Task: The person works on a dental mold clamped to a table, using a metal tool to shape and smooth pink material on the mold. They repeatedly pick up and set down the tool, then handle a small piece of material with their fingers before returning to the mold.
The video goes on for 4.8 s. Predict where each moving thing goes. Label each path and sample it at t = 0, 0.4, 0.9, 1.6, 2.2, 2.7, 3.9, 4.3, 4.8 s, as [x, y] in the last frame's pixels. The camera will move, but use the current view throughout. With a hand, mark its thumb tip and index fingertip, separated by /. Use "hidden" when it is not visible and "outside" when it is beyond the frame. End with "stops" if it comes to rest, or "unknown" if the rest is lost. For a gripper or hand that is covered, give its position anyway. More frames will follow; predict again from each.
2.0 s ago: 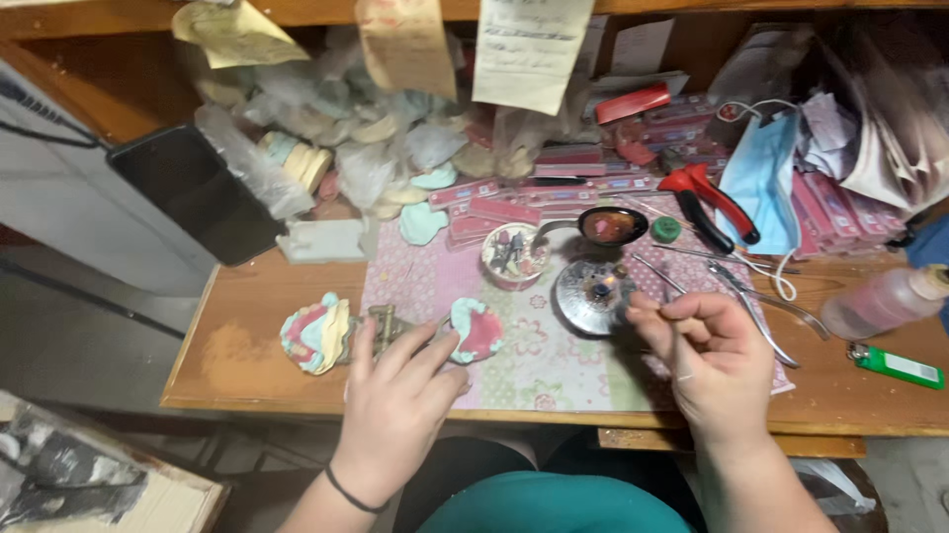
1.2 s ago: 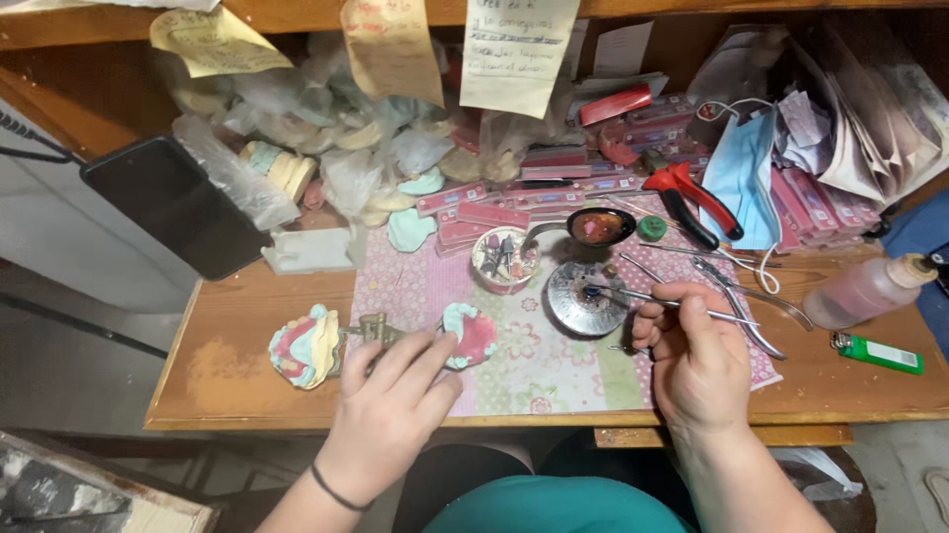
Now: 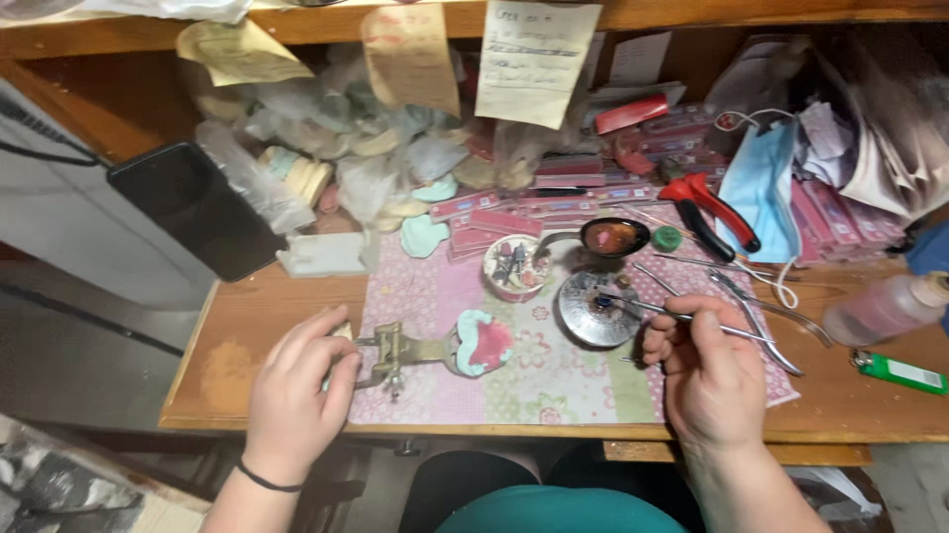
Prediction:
thin metal wax spatula: [685, 318] [712, 292] [703, 262] [574, 382] [572, 391] [663, 359] [549, 399] [560, 399] [560, 396]
right hand: [705, 310]/[676, 308] [719, 288]/[709, 285] [714, 254]/[702, 253] [578, 392]/[562, 379] [576, 401]/[558, 389] [645, 350]/[627, 335] [549, 419]/[533, 397] [560, 410]/[545, 392] [560, 410]/[543, 389]

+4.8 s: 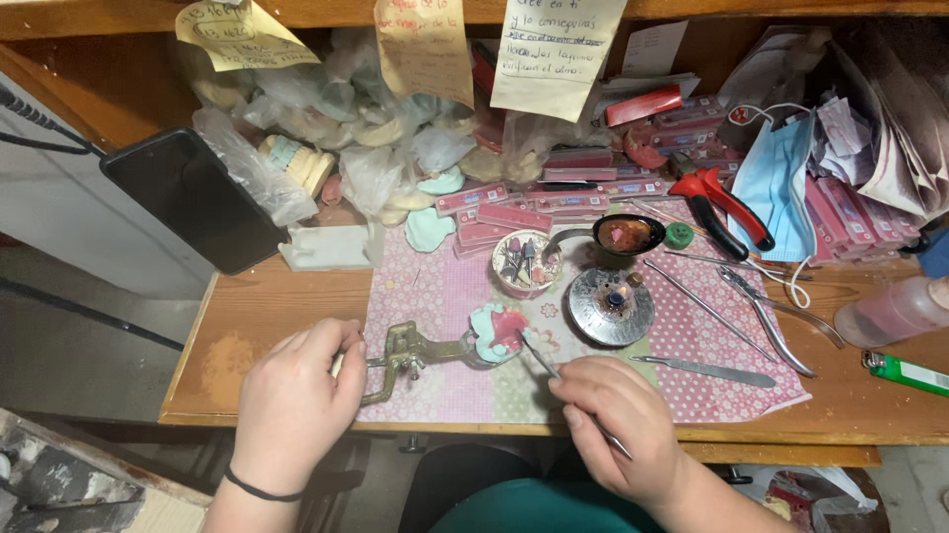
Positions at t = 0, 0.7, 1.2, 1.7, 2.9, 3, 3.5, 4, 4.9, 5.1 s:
thin metal wax spatula: [575, 397] [567, 398] [602, 387] [754, 285] [706, 330] stops
small piece of wire: hidden hidden hidden hidden [541, 369] [531, 355] [545, 335] [532, 348] [527, 362] hidden
left hand: [353, 351]/[348, 351] [354, 353]/[348, 352] [353, 352]/[349, 354] [357, 341]/[357, 336] [508, 355]/[519, 353] [523, 354]/[524, 354] [511, 342]/[528, 324] [529, 347]/[523, 347] [517, 364]/[518, 358] [475, 364]/[474, 359]
right hand: [572, 410]/[554, 388] [565, 415]/[550, 396] [602, 395]/[581, 377] [752, 281]/[733, 273] [551, 381]/[548, 364] [537, 369]/[535, 348] [566, 333]/[558, 330] [537, 352]/[548, 339] [537, 365]/[538, 367] [525, 385]/[535, 388]

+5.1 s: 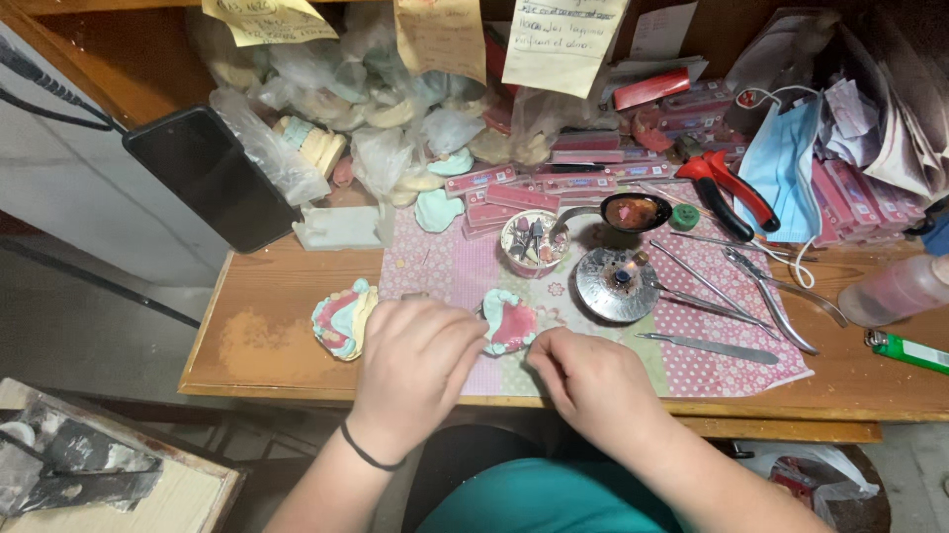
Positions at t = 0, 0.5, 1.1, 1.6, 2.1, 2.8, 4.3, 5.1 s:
left hand: [485, 335]/[483, 331] [503, 343]/[513, 341] stops
right hand: [532, 360]/[541, 363] [533, 350]/[545, 355] [533, 360]/[529, 324] [527, 355]/[529, 332] stops

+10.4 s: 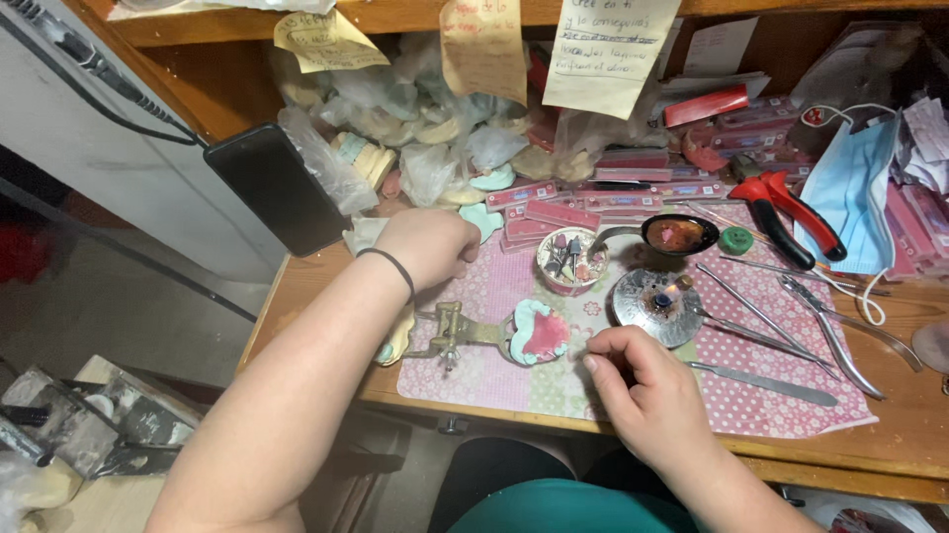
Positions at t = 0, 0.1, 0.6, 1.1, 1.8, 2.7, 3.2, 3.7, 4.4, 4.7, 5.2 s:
silver metal pliers: [830, 321] [830, 321] [830, 321] [830, 321] [830, 321] [800, 370] [577, 374] [635, 378] [630, 371] stops
small piece of wire: hidden hidden hidden [579, 383] hidden hidden hidden hidden hidden [593, 401] [598, 395]
left hand: [455, 268]/[461, 263] [452, 266]/[458, 260] [461, 261]/[453, 262] [569, 378]/[563, 388] [570, 402]/[567, 404] [499, 373]/[495, 378] [637, 453]/[624, 454] [619, 496]/[615, 490] [588, 414]/[582, 405] [569, 403]/[573, 395] [598, 400]/[589, 401]
right hand: [594, 363]/[595, 357] [592, 362]/[592, 356] [592, 364]/[592, 360] [593, 386]/[585, 390] [764, 351]/[768, 345] [844, 366]/[820, 367] [676, 383]/[653, 389] [660, 412]/[624, 402] [607, 405]/[600, 385] [620, 396]/[610, 393] [612, 391]/[604, 392]

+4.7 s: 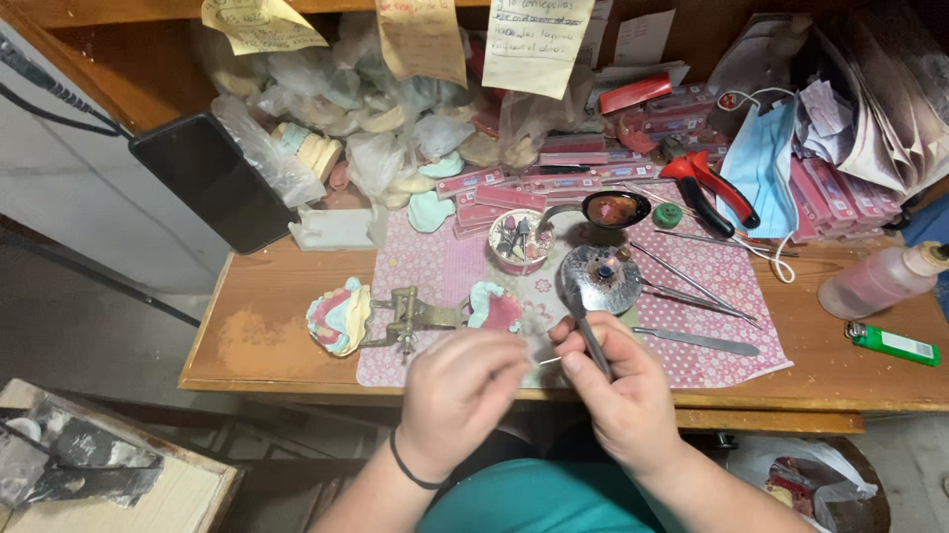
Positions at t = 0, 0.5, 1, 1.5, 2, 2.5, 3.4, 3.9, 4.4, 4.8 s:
silver metal pliers: [586, 329] [583, 330] [555, 375] [557, 382] [566, 387] [565, 395] [570, 390] [572, 396] [579, 356] [586, 337]
small piece of wire: [547, 361] [550, 354] [518, 352] [521, 361] [537, 369] [539, 389] [547, 384] [542, 385] [524, 357] [540, 362]
left hand: [524, 364]/[528, 357] [551, 359]/[543, 362] [511, 358]/[505, 360] [516, 370]/[511, 368] [528, 379]/[529, 373] [538, 399]/[530, 391] [543, 392]/[538, 384] [537, 389]/[536, 389] [510, 361]/[514, 356] [532, 375]/[537, 364]
right hand: [571, 356]/[563, 355] [564, 351]/[557, 354] [561, 387]/[530, 376] [560, 386]/[537, 392] [570, 386]/[550, 409] [558, 386]/[552, 394] [569, 377]/[557, 395] [577, 389]/[561, 420] [555, 385]/[537, 360] [547, 368]/[545, 368]

